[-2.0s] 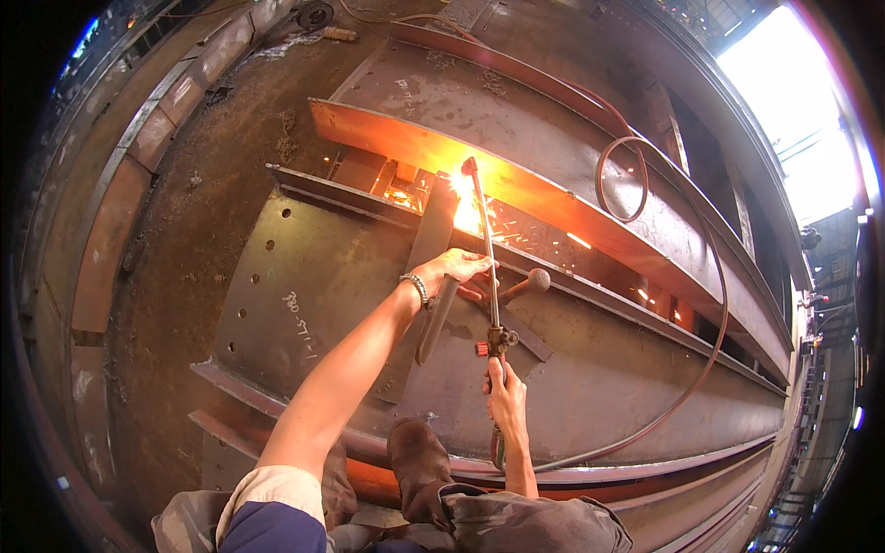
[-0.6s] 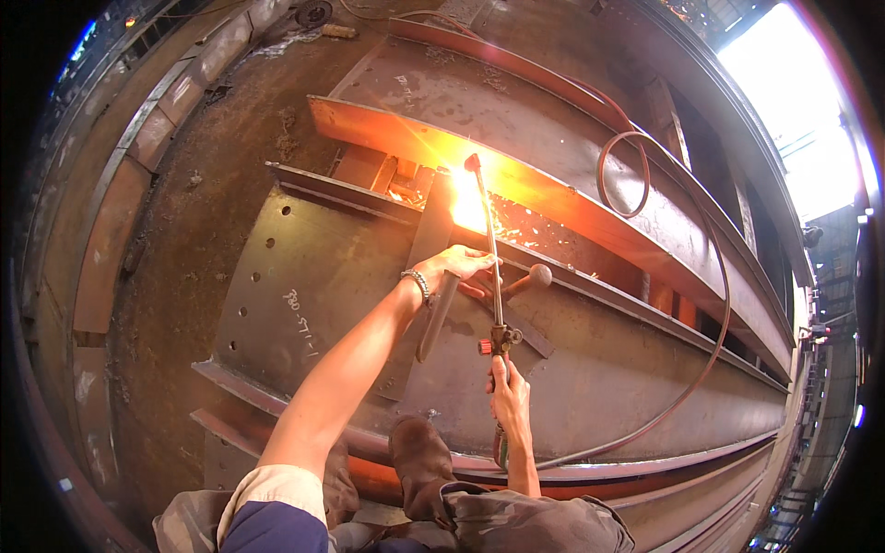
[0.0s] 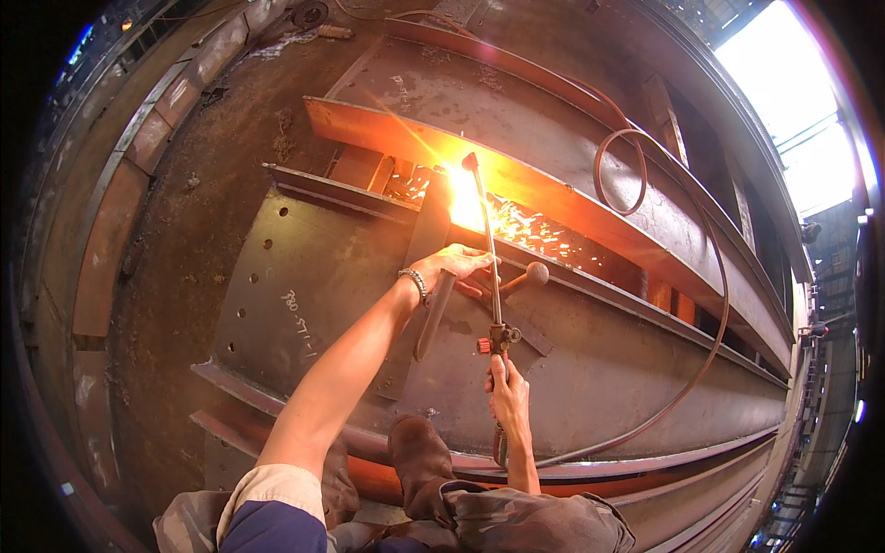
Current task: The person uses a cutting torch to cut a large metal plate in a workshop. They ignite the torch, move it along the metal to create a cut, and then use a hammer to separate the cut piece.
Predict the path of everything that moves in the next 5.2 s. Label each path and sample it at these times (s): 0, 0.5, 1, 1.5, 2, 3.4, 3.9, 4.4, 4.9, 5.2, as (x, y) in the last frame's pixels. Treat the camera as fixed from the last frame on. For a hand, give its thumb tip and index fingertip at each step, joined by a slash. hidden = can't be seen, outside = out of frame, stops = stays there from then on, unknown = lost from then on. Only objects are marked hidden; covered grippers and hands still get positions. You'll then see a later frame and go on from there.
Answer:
gas cutting torch: (496, 317) (498, 316) (501, 321) (511, 318) (507, 318) (495, 319) (474, 311) (467, 308) stops
short narrow metal bar: (434, 317) (434, 316) (420, 307) (387, 353) (372, 329) (368, 295) (377, 304) (386, 313) (393, 315) (399, 313)
left hand: (496, 256)/(499, 264) (498, 255)/(502, 263) (443, 236)/(461, 270) (418, 317)/(406, 355) (413, 328)/(395, 342) (397, 288)/(378, 311) (422, 231)/(375, 227) (465, 237)/(448, 223) (464, 246)/(463, 243) (461, 240)/(460, 239)
right hand: (497, 356)/(490, 379) (490, 360)/(491, 372) (490, 372)/(498, 350) (498, 368)/(509, 343) (495, 366)/(505, 343) (486, 371)/(493, 349) (473, 366)/(472, 347) (469, 362)/(470, 341) (466, 368)/(472, 350) (471, 355)/(472, 357)

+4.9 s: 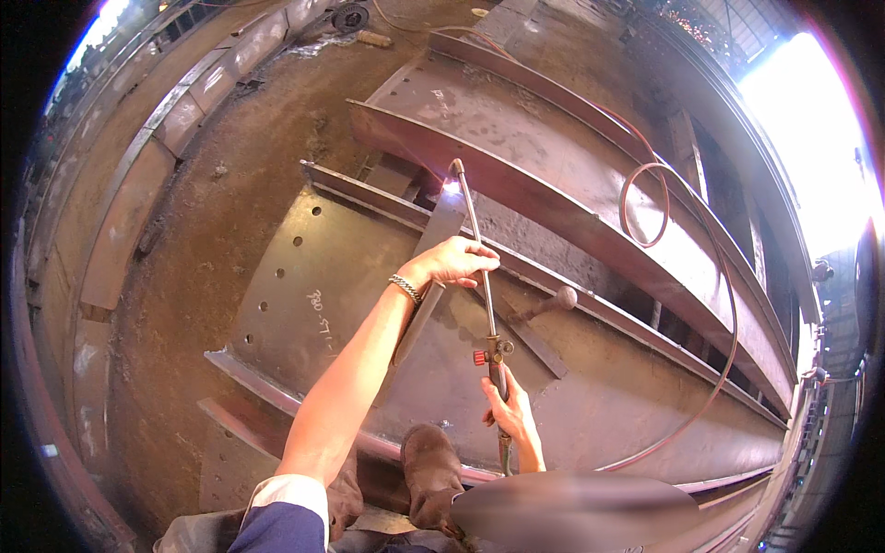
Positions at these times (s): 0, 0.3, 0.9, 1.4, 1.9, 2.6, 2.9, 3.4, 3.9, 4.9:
right hand: (484, 382)/(491, 366) (491, 371)/(490, 372) (494, 367)/(490, 383) (491, 366)/(491, 379) (491, 366)/(492, 379) (493, 366)/(499, 377) (494, 367)/(499, 379) (495, 368)/(499, 380) stops

